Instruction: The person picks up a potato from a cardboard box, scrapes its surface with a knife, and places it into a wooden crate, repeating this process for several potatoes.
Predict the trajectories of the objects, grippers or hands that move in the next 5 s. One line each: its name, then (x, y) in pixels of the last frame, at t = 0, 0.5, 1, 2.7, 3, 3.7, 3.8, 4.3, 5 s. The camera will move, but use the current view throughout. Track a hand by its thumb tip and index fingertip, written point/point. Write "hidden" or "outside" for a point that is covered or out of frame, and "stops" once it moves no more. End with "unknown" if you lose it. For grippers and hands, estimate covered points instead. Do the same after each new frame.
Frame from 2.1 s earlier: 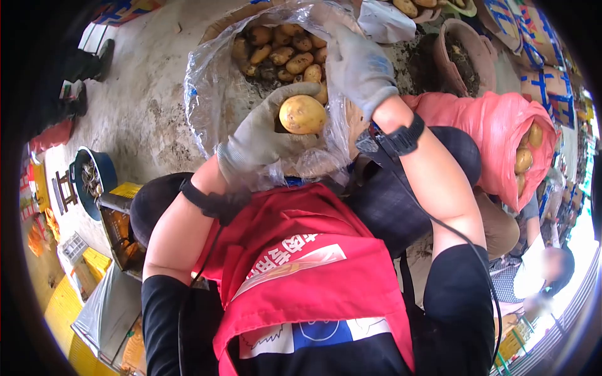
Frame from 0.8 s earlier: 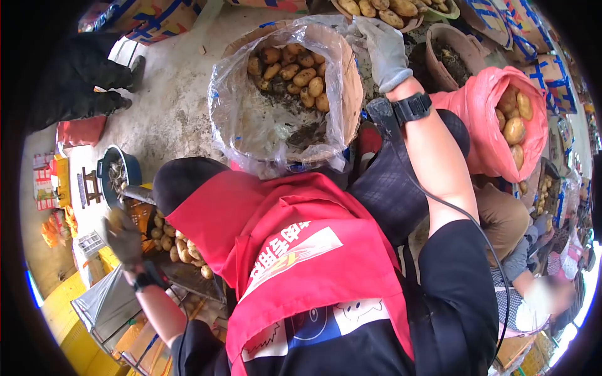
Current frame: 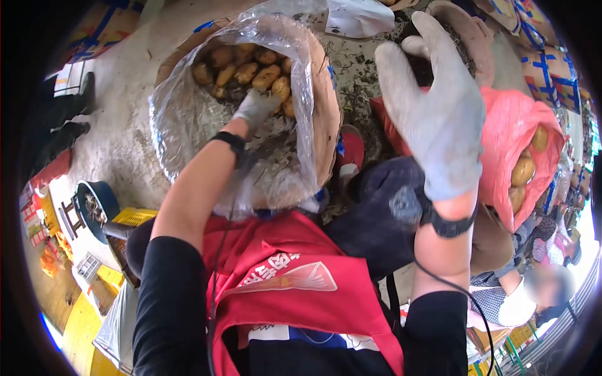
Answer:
smooth oval potato: (280, 89) (281, 90) (202, 167) hidden hidden hidden hidden hidden hidden
long yellow potato: (266, 77) (266, 77) (266, 77) (266, 77) (266, 77) (271, 71) (266, 65) (205, 152) (194, 139)
left hand: (278, 103)/(275, 97) (285, 95)/(279, 79) (218, 200)/(208, 138) (109, 269)/(114, 257) (128, 127)/(141, 104) (271, 74)/(273, 74) (264, 70)/(265, 69) (217, 172)/(193, 130) (195, 160)/(191, 118)
right hand: (385, 55)/(413, 24) (365, 67)/(395, 33) (232, 176)/(219, 135) (378, 75)/(390, 45) (370, 82)/(384, 24) (352, 60)/(360, 31) (338, 62)/(352, 32) (207, 171)/(216, 119) (227, 139)/(221, 110)

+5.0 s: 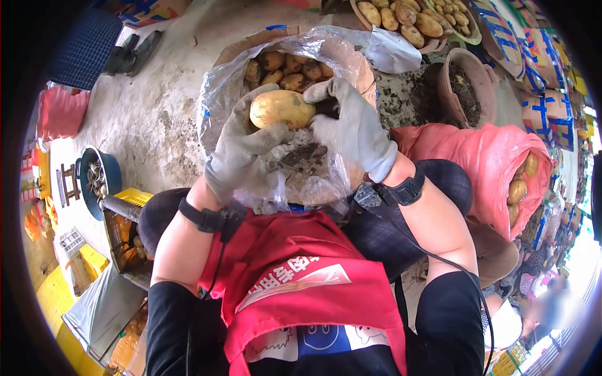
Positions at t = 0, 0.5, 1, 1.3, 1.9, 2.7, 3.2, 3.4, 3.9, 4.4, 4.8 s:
long yellow potato: (281, 110) (276, 157) hidden hidden hidden hidden hidden hidden hidden hidden hidden
left hand: (284, 125)/(280, 93) (269, 167)/(266, 105) (135, 279)/(141, 269) (101, 197)/(106, 167) (305, 92)/(290, 75) outside/(93, 344) unknown
right hand: (314, 118)/(316, 93) (321, 110)/(321, 109) (371, 116)/(363, 97) (357, 151)/(345, 140) (369, 131)/(370, 107) (334, 163)/(336, 149) (308, 176)/(310, 152) (307, 197)/(305, 173) (396, 100)/(398, 75) (399, 81)/(403, 66) (389, 72)/(392, 59)

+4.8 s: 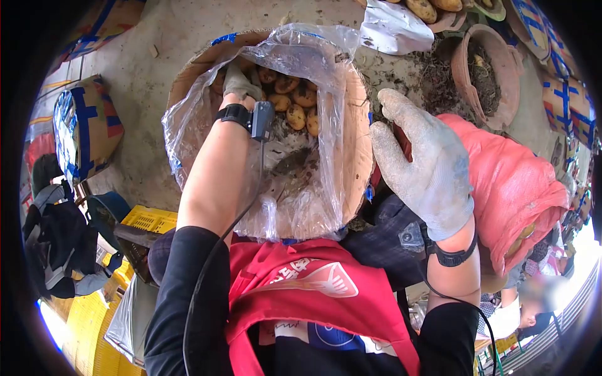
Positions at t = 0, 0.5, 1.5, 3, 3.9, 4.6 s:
plump yellow potato: hidden (239, 79) (267, 196) (501, 30) hidden hidden
oblong potato with dark spot: hidden hidden hidden hidden (266, 64) (261, 106)
left hand: (237, 59)/(241, 58) (236, 92)/(243, 84) (266, 273)/(274, 225) (159, 214)/(141, 163) (110, 204)/(102, 169) (184, 216)/(190, 176)
right hand: (383, 131)/(391, 102) (369, 180)/(379, 147) (316, 266)/(306, 233) (382, 61)/(386, 72) (254, 77)/(278, 58) (288, 120)/(269, 94)

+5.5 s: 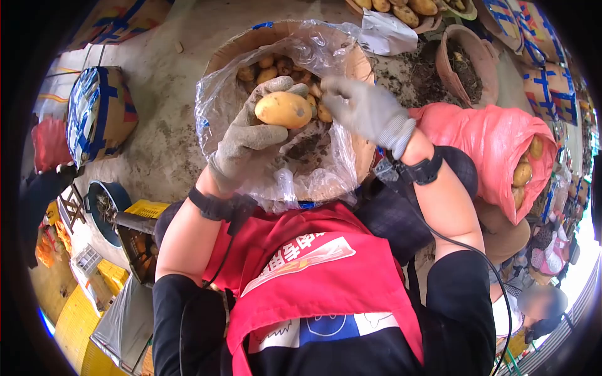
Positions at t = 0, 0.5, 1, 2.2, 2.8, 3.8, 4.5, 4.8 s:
oblong potato with dark spot: (283, 110) (264, 191) (179, 283) hidden hidden hidden hidden hidden
oval yellow potato: hidden hidden hidden hidden hidden (279, 156) (320, 239) (322, 227)
oval yellow potato: hidden hidden hidden hidden hidden (336, 137) (333, 196) (333, 184)
left hand: (282, 131)/(288, 80) (266, 219)/(256, 147) (171, 280)/(173, 270) (278, 86)/(278, 87) (276, 55)/(279, 58) (242, 159)/(305, 130) (320, 218)/(336, 187) (336, 221)/(329, 184)
right hand: (334, 99)/(332, 84) (318, 95)/(320, 73) (322, 143)/(319, 123) (401, 85)/(404, 60) (365, 65)/(368, 43) (343, 143)/(315, 128) (344, 219)/(319, 169) (347, 162)/(336, 146)

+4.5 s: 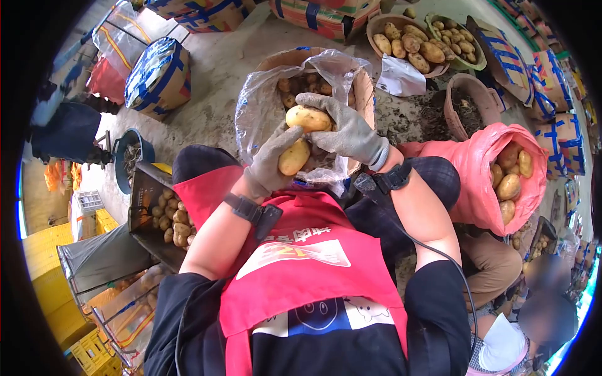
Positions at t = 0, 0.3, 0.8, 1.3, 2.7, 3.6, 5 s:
oval yellow potato: (293, 157) (298, 152) (309, 112) (295, 109) (161, 212) hidden hidden
oval yellow potato: (309, 119) (313, 122) (269, 88) (285, 146) (173, 216) hidden hidden
left hand: (295, 129)/(314, 123) (310, 150)/(310, 122) (252, 93)/(274, 85) (281, 113)/(299, 107) (159, 216)/(168, 207) (147, 178)/(158, 157) (232, 69)/(242, 66)
right hand: (312, 134)/(303, 99) (324, 106)/(321, 103) (326, 104)/(307, 101) (310, 117)/(303, 94) (342, 141)/(337, 134) (361, 143)/(366, 119) (295, 95)/(295, 89)

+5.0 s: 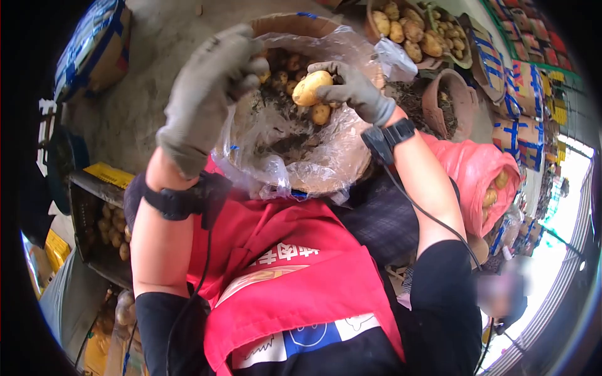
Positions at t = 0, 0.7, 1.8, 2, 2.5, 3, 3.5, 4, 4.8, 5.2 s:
large golden potato: (312, 87) (347, 122) (240, 65) (230, 73) (236, 78) (322, 154) (332, 145) (320, 137) (322, 142) (324, 152)
dirt-streaked potato: (321, 114) (321, 114) (321, 114) (321, 118) (320, 126) (374, 141) (379, 114) (366, 131) stops
left hand: (244, 43)/(251, 35) (349, 141)/(347, 103) (238, 69)/(240, 51) (242, 84)/(216, 45) (250, 84)/(236, 52) (339, 122)/(344, 117) (352, 119)/(346, 93) (339, 145)/(344, 103) (339, 150)/(348, 111) (340, 149)/(347, 107)
right hand: (319, 92)/(309, 78) (372, 110)/(364, 111) (328, 111)/(330, 101) (318, 111)/(316, 104) (323, 126)/(325, 119) (374, 132)/(374, 103) (374, 122)/(368, 101) (352, 131)/(356, 108) (344, 138)/(349, 112) (351, 130)/(358, 110)

